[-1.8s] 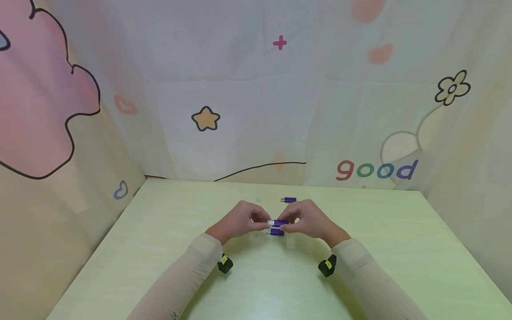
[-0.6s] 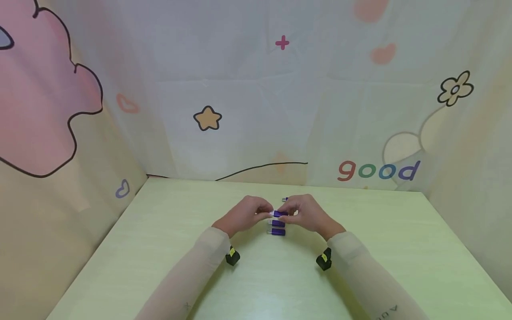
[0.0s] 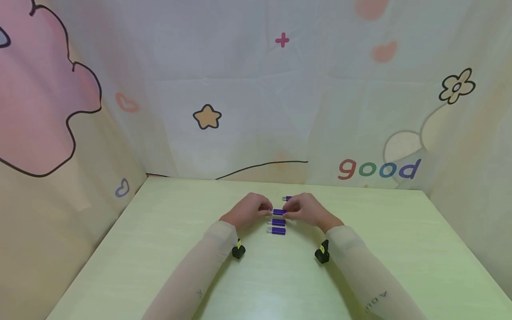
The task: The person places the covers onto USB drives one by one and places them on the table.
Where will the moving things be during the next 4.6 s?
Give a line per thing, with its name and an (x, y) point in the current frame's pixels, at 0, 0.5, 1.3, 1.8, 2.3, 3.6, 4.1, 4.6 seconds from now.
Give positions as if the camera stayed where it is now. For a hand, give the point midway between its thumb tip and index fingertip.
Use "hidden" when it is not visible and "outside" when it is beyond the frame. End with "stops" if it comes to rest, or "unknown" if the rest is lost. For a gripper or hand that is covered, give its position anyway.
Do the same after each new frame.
left hand: (273, 209) (273, 211) (272, 211) (272, 212) (271, 211) (268, 204) (261, 195) (261, 194)
right hand: (282, 211) (282, 213) (283, 214) (284, 213) (283, 214) (285, 208) (289, 198) (289, 197)

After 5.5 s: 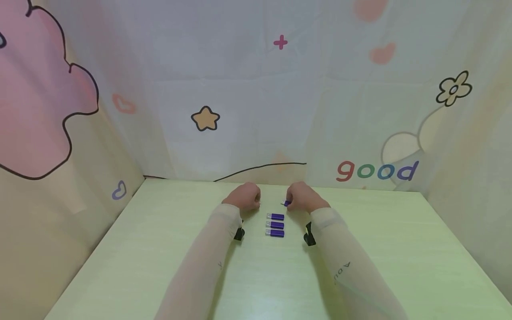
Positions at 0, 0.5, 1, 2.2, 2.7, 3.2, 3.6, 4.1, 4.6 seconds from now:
purple USB drive: (287, 204) (289, 205) (288, 207) (283, 218) (282, 222) stops
clear USB cap: hidden hidden (256, 205) (261, 216) (267, 220) stops
left hand: (258, 201) (255, 201) (255, 205) (263, 215) (267, 217) (268, 219) stops
right hand: (287, 204) (289, 206) (286, 208) (281, 216) (280, 220) stops

